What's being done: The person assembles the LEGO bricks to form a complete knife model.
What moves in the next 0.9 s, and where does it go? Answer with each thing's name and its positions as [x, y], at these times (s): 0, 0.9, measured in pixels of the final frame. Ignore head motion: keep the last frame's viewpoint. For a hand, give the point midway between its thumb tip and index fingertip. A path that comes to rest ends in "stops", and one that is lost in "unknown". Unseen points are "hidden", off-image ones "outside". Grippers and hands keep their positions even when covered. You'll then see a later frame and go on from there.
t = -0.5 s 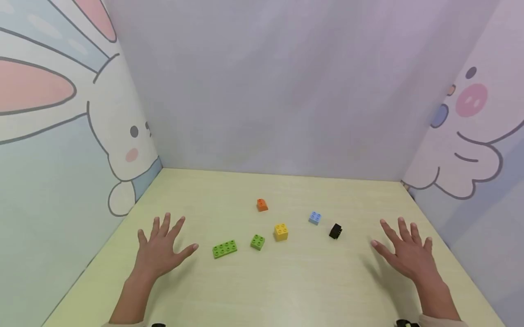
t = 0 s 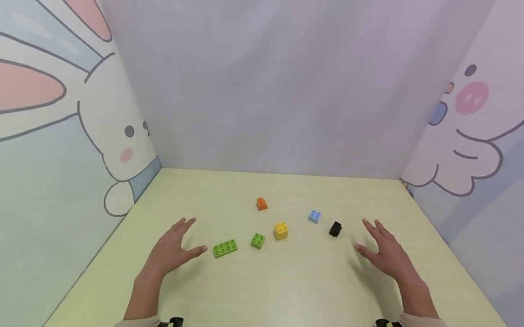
left hand: [197, 235] [207, 240]
right hand: [364, 235] [332, 235]

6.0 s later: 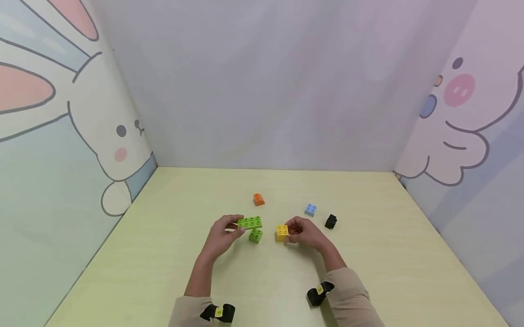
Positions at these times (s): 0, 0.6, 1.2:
long green LEGO plate: [250, 223] [264, 221] [276, 224]
left hand: [243, 226] [259, 224] [271, 227]

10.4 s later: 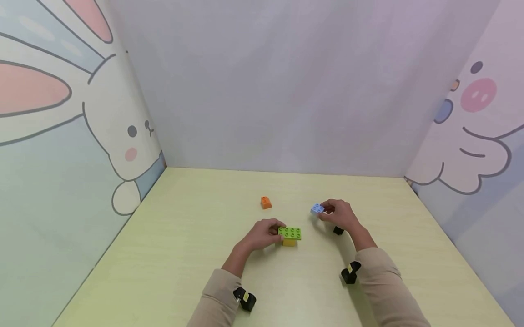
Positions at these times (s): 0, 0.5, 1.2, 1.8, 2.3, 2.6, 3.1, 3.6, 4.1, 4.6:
light blue LEGO brick: [318, 210] [318, 212] [314, 214] [304, 220] [298, 224] [296, 224] [293, 227] stops
right hand: [322, 213] [322, 216] [318, 218] [308, 223] [301, 227] [298, 228] [296, 230] [294, 231] stops

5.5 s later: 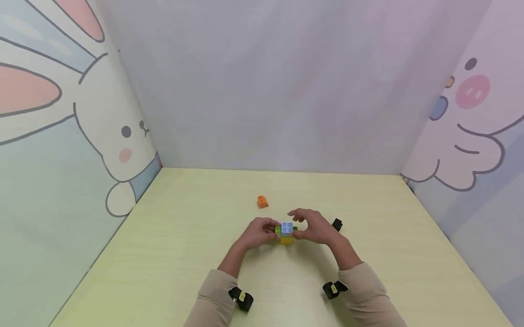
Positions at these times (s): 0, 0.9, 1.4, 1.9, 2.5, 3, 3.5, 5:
right hand: [291, 227] [300, 232] [310, 230] [321, 228] [337, 226] [341, 225] [339, 230] [337, 227]

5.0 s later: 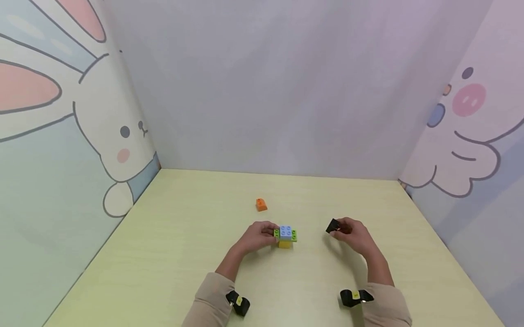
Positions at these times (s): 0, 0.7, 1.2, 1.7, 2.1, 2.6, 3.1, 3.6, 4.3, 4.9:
black LEGO brick: [333, 226] [315, 223] [305, 222] [296, 221] [289, 223] [287, 226] stops
right hand: [335, 231] [317, 229] [306, 225] [298, 225] [291, 228] [290, 230] [287, 231] [287, 232] [288, 230] [292, 237]

